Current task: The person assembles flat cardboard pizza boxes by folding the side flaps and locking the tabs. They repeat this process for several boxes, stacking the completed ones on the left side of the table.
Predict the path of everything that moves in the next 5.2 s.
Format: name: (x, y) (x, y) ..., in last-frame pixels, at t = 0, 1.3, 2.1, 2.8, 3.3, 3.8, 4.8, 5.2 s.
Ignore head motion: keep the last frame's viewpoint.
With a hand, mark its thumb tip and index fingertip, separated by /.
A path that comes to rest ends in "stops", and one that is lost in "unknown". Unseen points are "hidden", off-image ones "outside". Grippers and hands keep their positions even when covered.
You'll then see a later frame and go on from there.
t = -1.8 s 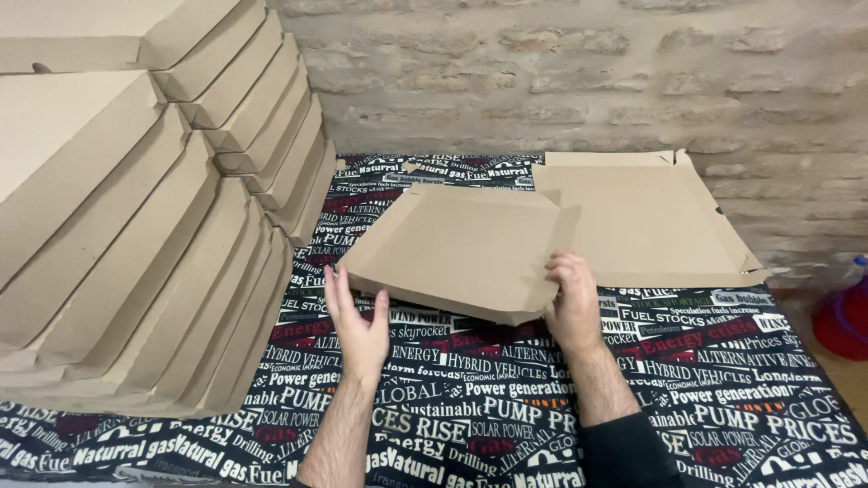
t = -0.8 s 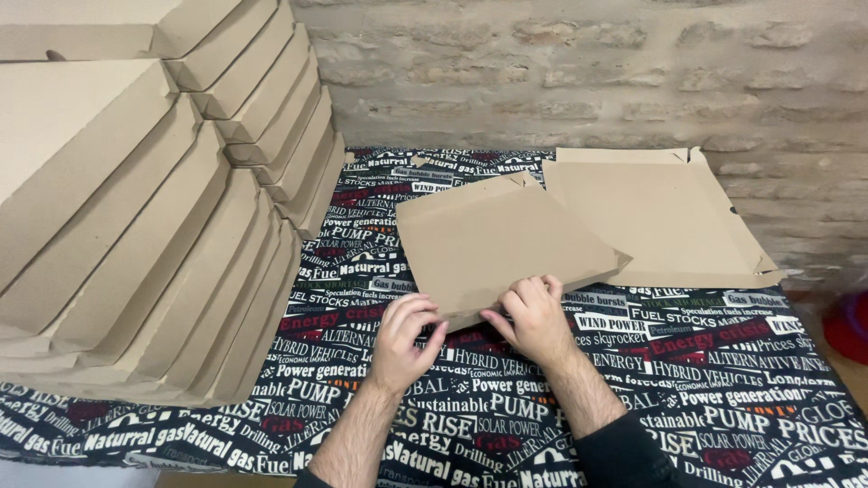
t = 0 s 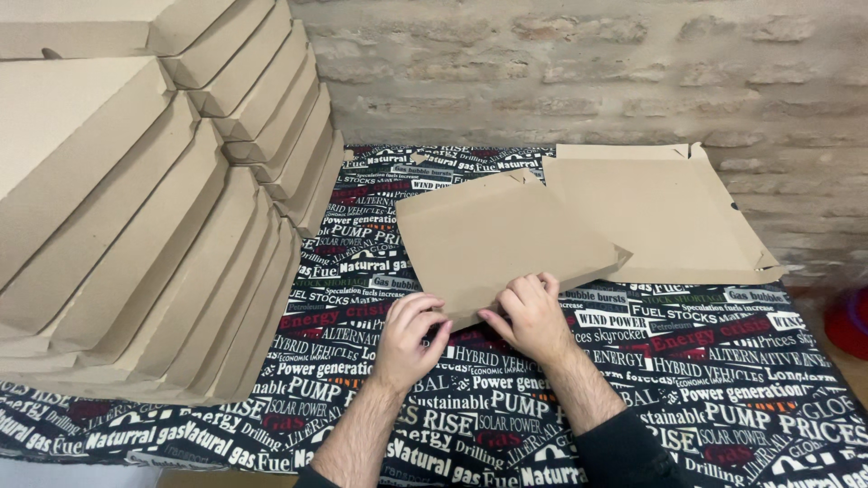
brown cardboard pizza box base: (502, 248) (475, 241) (509, 246) (496, 243) (482, 248) (442, 250) (503, 244) (502, 244)
left hand: (450, 321)/(446, 320) (398, 295)/(383, 280) (451, 318)/(447, 308) (458, 324)/(449, 307) (459, 334)/(452, 328) (448, 329)/(455, 317) (450, 327)/(441, 304) (439, 314)/(433, 310)
right hand: (481, 312)/(501, 306) (559, 276)/(563, 245) (489, 298)/(477, 291) (469, 318)/(464, 305) (587, 277)/(593, 253) (538, 308)/(519, 300) (497, 304)/(494, 277) (493, 307)/(491, 280)

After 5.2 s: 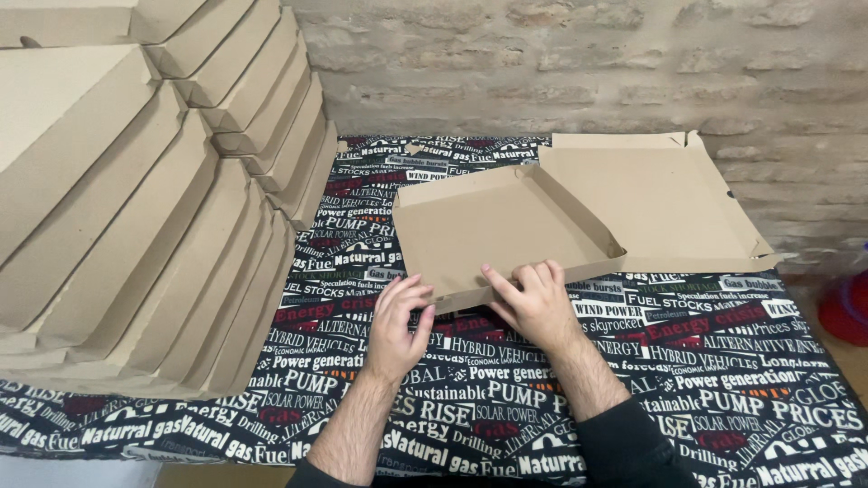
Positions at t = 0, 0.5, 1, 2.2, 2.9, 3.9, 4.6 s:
left hand: (435, 307)/(429, 303) (432, 304)/(422, 307) (429, 300)/(419, 303) (447, 314)/(449, 304) (444, 309)/(443, 293) (451, 323)/(437, 289) (427, 312)/(421, 312)
right hand: (489, 299)/(487, 272) (486, 302)/(482, 279) (486, 301)/(486, 285) (464, 319)/(469, 316) (475, 312)/(473, 305) (474, 314)/(473, 306) (512, 280)/(518, 281)

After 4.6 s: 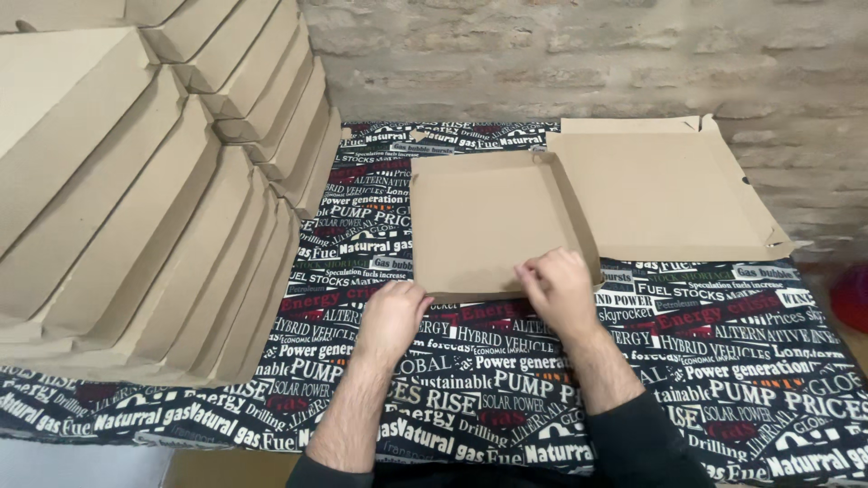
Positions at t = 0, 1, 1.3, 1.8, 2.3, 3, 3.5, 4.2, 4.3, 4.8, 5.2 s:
brown cardboard pizza box base: (494, 225) (426, 224) stops
brown cardboard pizza box lid: (662, 188) (640, 205) (647, 231) (651, 232) (640, 235) (604, 223) (640, 251) (662, 233) (658, 234) (663, 238) (651, 233)
left hand: (429, 303)/(423, 302) (527, 310)/(530, 276) (559, 286)/(555, 284) (552, 292)/(549, 290) (561, 300)/(555, 279) (488, 257)/(486, 253) (486, 256)/(485, 250) (565, 283)/(568, 266) (559, 281)/(553, 271) (563, 281)/(563, 277) (567, 286)/(563, 264)
right hand: (515, 269)/(521, 271) (605, 246)/(602, 239) (591, 289)/(591, 280) (593, 293)/(582, 285) (583, 297)/(570, 294) (738, 289)/(777, 274) (710, 270)/(777, 254) (635, 284)/(627, 267) (635, 289)/(627, 266) (628, 290)/(619, 276) (606, 297)/(615, 268)

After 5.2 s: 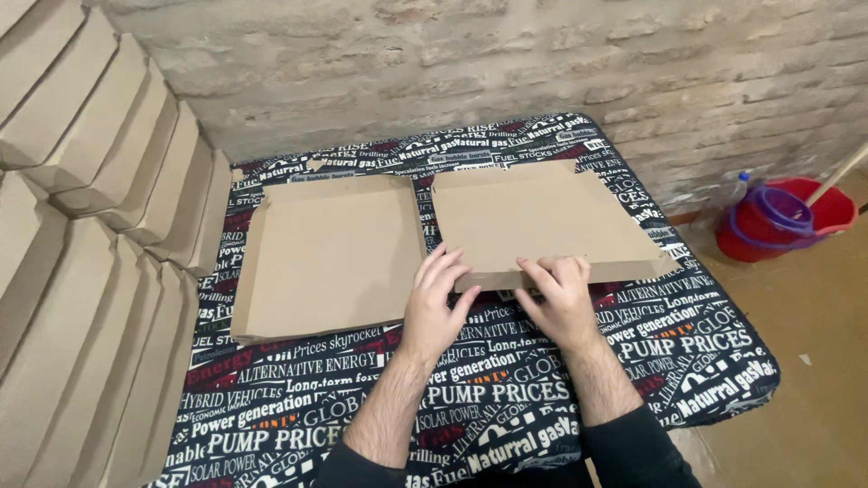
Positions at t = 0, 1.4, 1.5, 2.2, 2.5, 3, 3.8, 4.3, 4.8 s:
brown cardboard pizza box lid: (540, 222) (534, 223) (537, 223) (527, 221) (534, 225) (548, 219) (522, 220) (508, 218) (543, 220)
left hand: (479, 287)/(470, 267) (461, 291)/(456, 290) (464, 291)/(458, 289) (469, 289)/(456, 275) (434, 281)/(424, 275) (445, 276)/(424, 239) (469, 289)/(461, 290) (466, 286)/(459, 289) (493, 349)/(469, 276)
right hand: (520, 288)/(520, 260) (544, 282)/(530, 248) (544, 281)/(529, 248) (538, 278)/(553, 241) (594, 254)/(673, 231) (585, 255)/(587, 247) (519, 281)/(543, 248) (561, 252)/(556, 275) (589, 251)/(597, 257)

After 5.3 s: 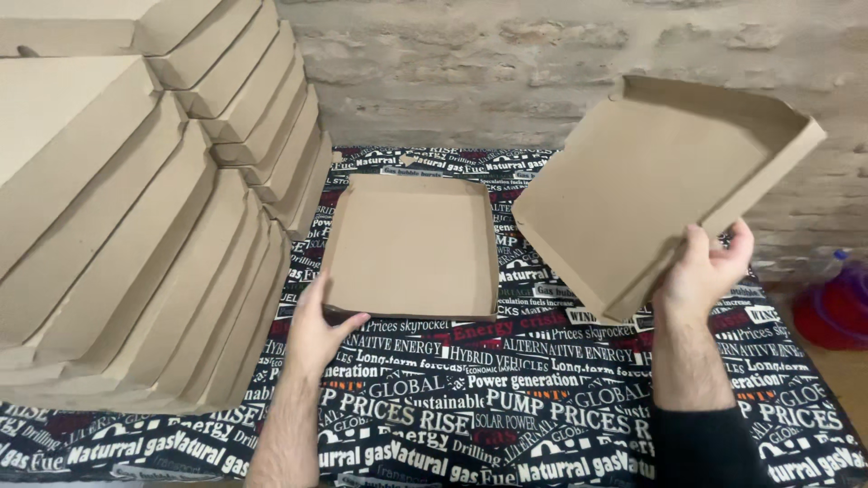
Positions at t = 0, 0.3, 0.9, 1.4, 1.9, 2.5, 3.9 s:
brown cardboard pizza box base: (412, 245) (422, 245) (436, 249) (433, 283) hidden hidden hidden
brown cardboard pizza box lid: (651, 194) (561, 150) (426, 180) (428, 226) (431, 251) (429, 245) (445, 259)
left hand: (365, 316)/(322, 269) (372, 317)/(351, 288) (374, 323)/(348, 277) (372, 317)/(331, 270) (368, 322)/(336, 268) (375, 323)/(356, 277) (345, 301)/(333, 279)
right hand: (691, 229)/(725, 216) (580, 176)/(611, 145) (434, 200)/(425, 167) (432, 268)/(419, 245) (430, 315)/(413, 297) (470, 331)/(452, 294) (525, 288)/(526, 278)

